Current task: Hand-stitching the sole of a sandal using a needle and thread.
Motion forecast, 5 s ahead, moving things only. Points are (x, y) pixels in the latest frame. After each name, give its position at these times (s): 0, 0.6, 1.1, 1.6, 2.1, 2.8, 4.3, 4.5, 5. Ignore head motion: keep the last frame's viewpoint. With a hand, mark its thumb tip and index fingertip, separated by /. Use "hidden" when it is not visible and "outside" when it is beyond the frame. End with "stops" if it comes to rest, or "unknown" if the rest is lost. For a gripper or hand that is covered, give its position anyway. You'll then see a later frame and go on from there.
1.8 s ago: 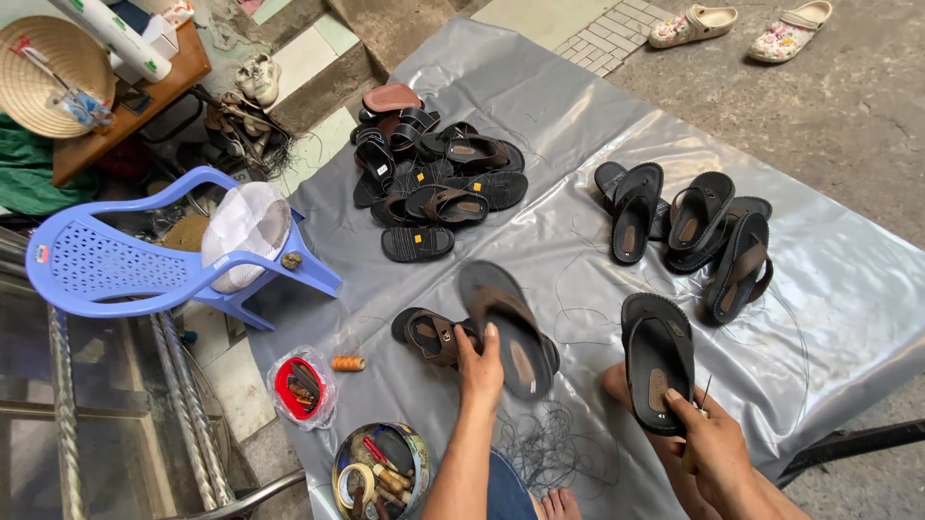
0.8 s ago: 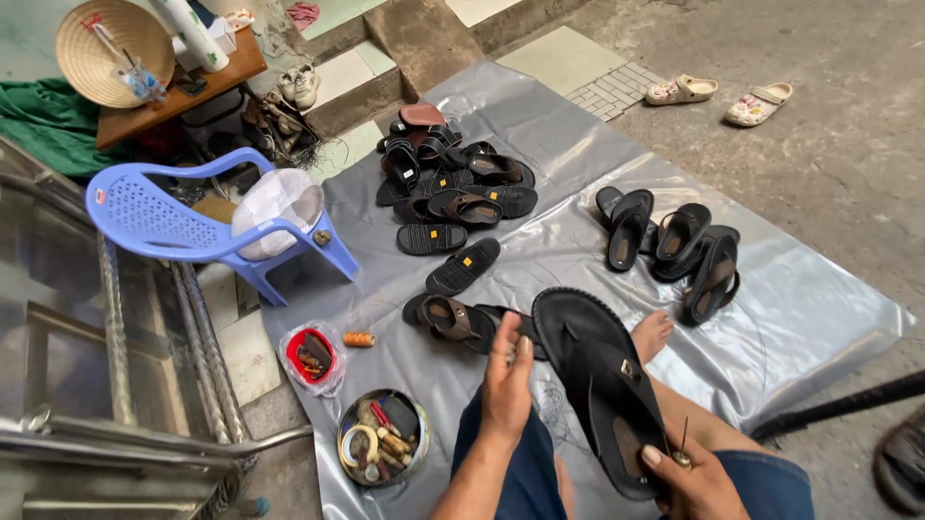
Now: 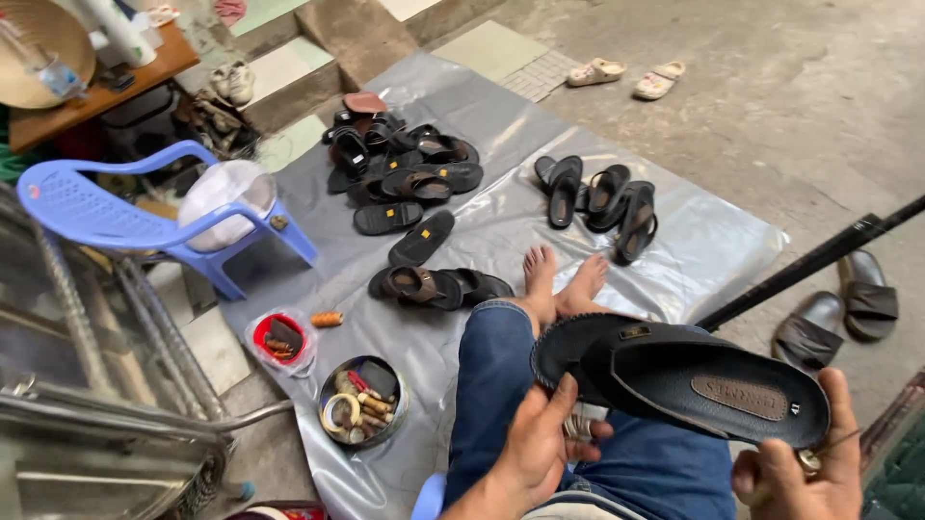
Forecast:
black thong sandal with stitched edge: (679, 381) (597, 410) (582, 409) (578, 402) (575, 398) (578, 399) (578, 403) (576, 398) (571, 407)
stitching awl with wooden handle: (809, 458) (623, 324) (615, 363) (607, 405) (599, 451) (599, 459) (594, 458) (602, 458) (624, 459)
length of stitching thread: hidden (531, 447) (552, 454) (571, 461) hidden hidden (570, 459) (567, 458) (562, 455)
left hand: (564, 383)/(583, 378) (429, 452)/(435, 450) (560, 481)/(565, 447) (586, 475)/(578, 459) (578, 472)/(574, 460) (581, 468)/(579, 460) (552, 474)/(555, 475) (571, 459)/(580, 454) (565, 462)/(582, 447)
right hand: (773, 445)/(825, 380) (616, 337)/(621, 318) (600, 345)/(607, 318) (588, 350)/(596, 327) (631, 466)/(599, 438) (629, 482)/(600, 457) (618, 479)/(594, 457) (618, 478)/(595, 454) (638, 490)/(601, 457)

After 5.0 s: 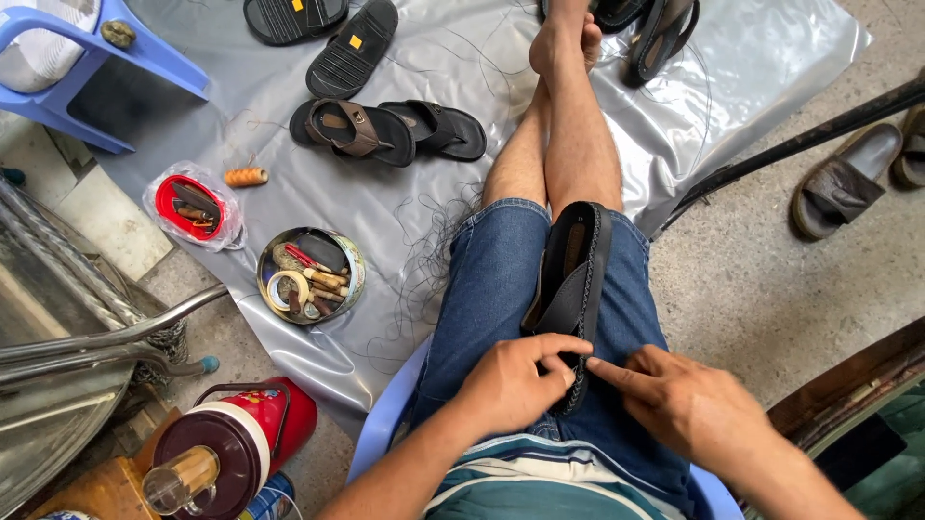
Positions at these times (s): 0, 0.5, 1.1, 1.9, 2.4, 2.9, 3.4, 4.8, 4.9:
stitching awl with wooden handle: (631, 366) (658, 366) (622, 370) (619, 357) (639, 368) (639, 382) (651, 379) hidden hidden
length of stitching thread: (556, 370) (592, 363) (559, 373) (566, 374) (567, 362) (566, 381) (599, 371) (470, 349) (472, 348)
left hand: (561, 380)/(582, 359) (552, 386)/(554, 359) (551, 372)/(552, 354) (546, 393)/(548, 385) (548, 466)/(561, 472) (593, 423)/(570, 350) (567, 393)/(578, 359) (576, 376)/(572, 369) (577, 375)/(575, 367)
right hand: (642, 397)/(602, 361) (621, 379)/(616, 380) (601, 362)/(592, 356) (607, 362)/(613, 352) (619, 372)/(622, 367) (617, 381)/(601, 367) (619, 380)/(618, 383) (630, 384)/(595, 355) (627, 383)/(596, 352)

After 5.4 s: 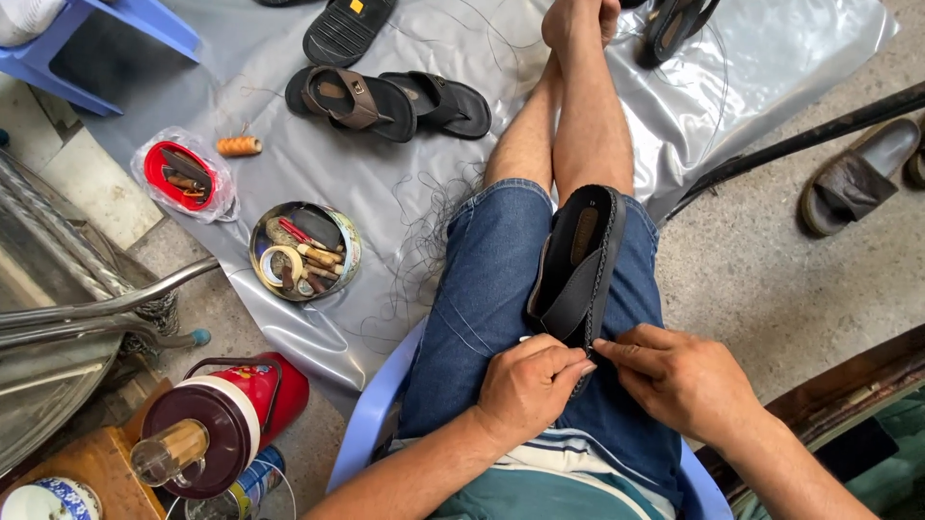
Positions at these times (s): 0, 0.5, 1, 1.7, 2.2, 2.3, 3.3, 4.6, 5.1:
black thong sandal with stitched edge: (578, 274) (576, 291) (573, 289) (575, 292) (580, 286) (574, 283) (587, 282) (569, 297) (572, 286)
stitching awl with wooden handle: (596, 350) (595, 349) (593, 349) (665, 365) (635, 369) (594, 365) (648, 365) (603, 352) (595, 345)
length of stitching thread: (474, 326) (565, 369) (572, 344) (603, 362) (566, 362) (562, 361) hidden (520, 339) (479, 323)
left hand: (583, 367)/(581, 357) (545, 386)/(544, 388) (561, 352)/(558, 336) (564, 370)/(563, 348) (548, 387)/(554, 349) (559, 370)/(556, 344) (585, 419)/(589, 393) (414, 319)/(438, 282) (574, 360)/(568, 352)
right hand: (628, 373)/(599, 346) (623, 375)/(598, 352) (617, 375)/(597, 351) (629, 368)/(626, 374) (609, 371)/(586, 361) (582, 371)/(573, 355) (620, 362)/(613, 357) (649, 382)/(605, 352) (637, 368)/(594, 343)

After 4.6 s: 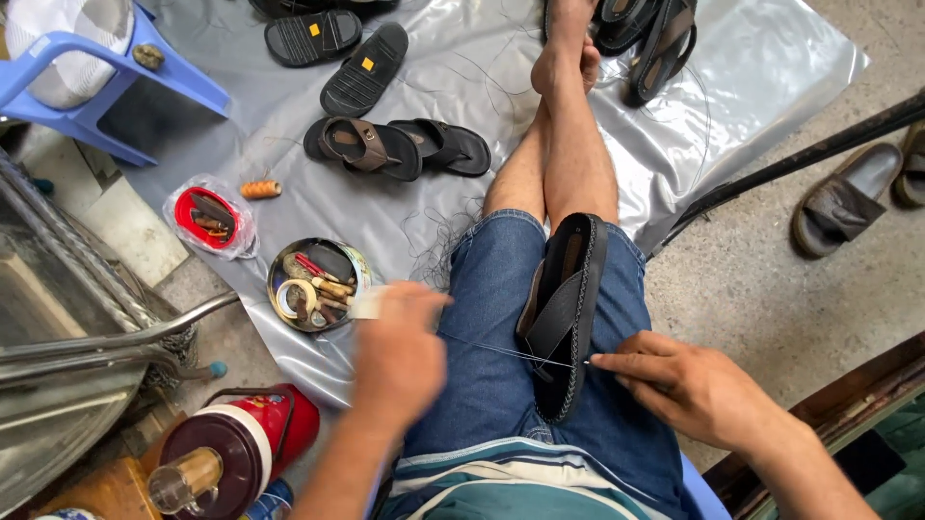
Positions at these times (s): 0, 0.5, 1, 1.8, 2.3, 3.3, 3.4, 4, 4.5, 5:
black thong sandal with stitched edge: (564, 315) (563, 302) (566, 301) (568, 295) (573, 304) (567, 306) (567, 305) (564, 306) (572, 294) (567, 312)
stitching awl with wooden handle: (594, 363) (586, 358) (588, 359) (591, 358) (594, 357) (600, 357) (640, 346) (643, 365) (597, 371) (889, 340)
length of stitching thread: (513, 352) (475, 340) (478, 338) (483, 338) (567, 373) (586, 357) (606, 350) (587, 365) (558, 371) (587, 358)
left hand: (414, 338)/(434, 303) (566, 371)/(560, 364) (568, 374)/(566, 364) (576, 375)/(574, 368) (552, 384)/(552, 385) (561, 363)/(562, 354) (564, 359)/(566, 351) (554, 385)/(554, 358) (551, 386)/(547, 358) (526, 387)/(532, 382)
right hand: (639, 389)/(595, 363) (628, 378)/(586, 355) (629, 379)/(589, 358) (622, 379)/(594, 356) (616, 383)/(595, 361) (656, 388)/(614, 351) (688, 380)/(649, 348) (605, 365)/(603, 380) (582, 378)/(567, 364) outside/(919, 265)

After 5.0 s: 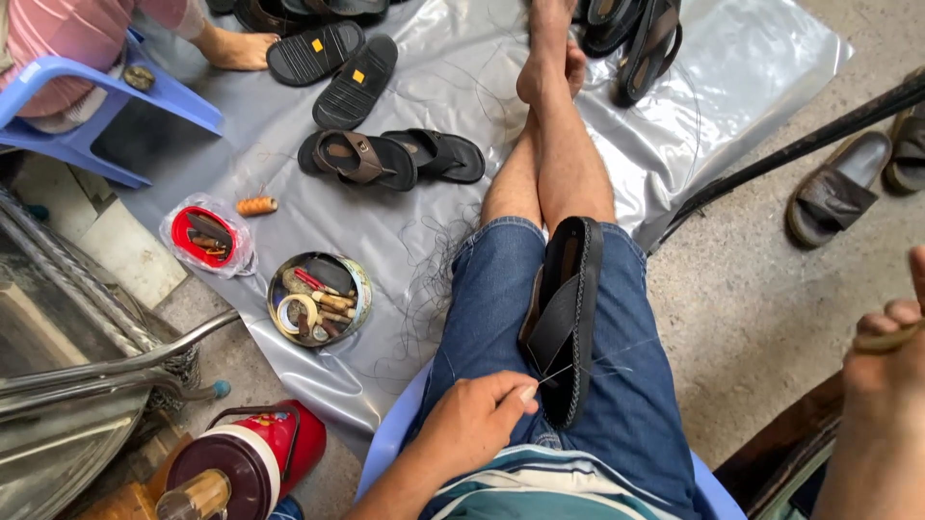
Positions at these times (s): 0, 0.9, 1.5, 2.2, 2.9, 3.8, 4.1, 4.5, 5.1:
black thong sandal with stitched edge: (564, 318) (566, 312) (566, 305) (560, 314) (561, 292) (565, 310) (560, 297) (559, 306) (567, 307)
stitching awl with wooden handle: (885, 339) (637, 373) (622, 391) (580, 357) (581, 357) (582, 357) (580, 355) (577, 353) (647, 365)
length of stitching thread: (585, 363) (584, 367) (578, 384) (551, 367) (457, 353) (554, 371) (553, 370) (559, 355) (590, 360)
left hand: (524, 394)/(531, 389) (577, 404)/(559, 361) (570, 400)/(575, 372) (557, 376)/(546, 357) (571, 366)/(570, 355) (533, 390)/(533, 389) (561, 377)/(574, 368) (550, 364)/(542, 354) (563, 365)/(556, 351)
right hand: outside/(913, 264) (609, 374)/(598, 364) (597, 398)/(603, 390) (620, 373)/(580, 355) (616, 371)/(592, 341) (612, 374)/(587, 349) (610, 376)/(584, 352) (605, 379)/(582, 351) (617, 378)/(616, 361)

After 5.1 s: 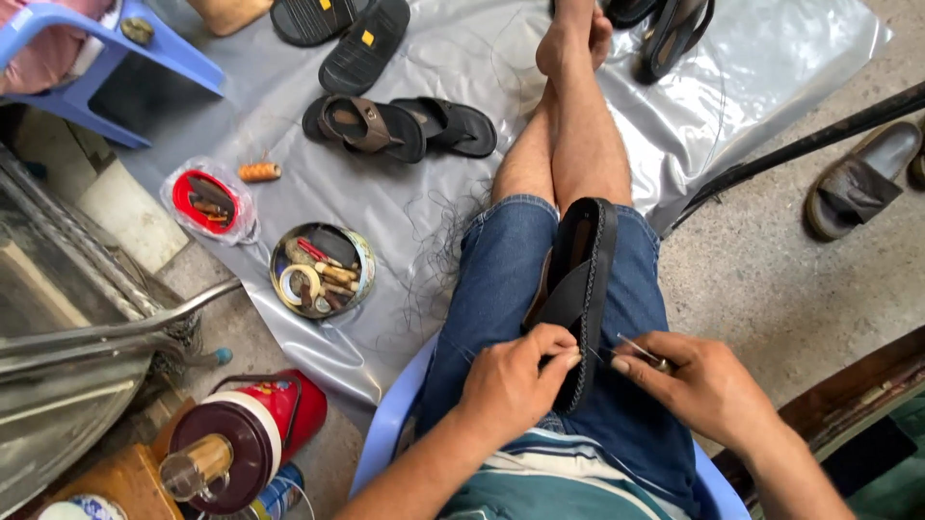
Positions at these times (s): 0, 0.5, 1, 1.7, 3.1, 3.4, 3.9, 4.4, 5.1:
stitching awl with wooden handle: (655, 360) (615, 366) (908, 297) (639, 355) (589, 343) (589, 341) (592, 340) (595, 339) (596, 348)
length of stitching thread: (597, 354) (558, 362) (598, 342) (588, 347) (460, 343) (459, 341) hidden hidden (570, 349)
left hand: (569, 359)/(562, 344) (553, 384)/(546, 355) (534, 377)/(538, 380) (558, 360)/(562, 342) (570, 362)/(567, 351) (569, 360)/(569, 349) (575, 354)/(575, 347) (579, 357)/(580, 351) (561, 354)/(557, 338)
right hand: (624, 372)/(623, 355) (593, 369)/(577, 356) (857, 269)/(857, 252) (611, 356)/(604, 347) (632, 365)/(591, 343) (632, 361)/(592, 340) (625, 362)/(597, 333) (619, 357)/(598, 337) (624, 368)/(602, 348)

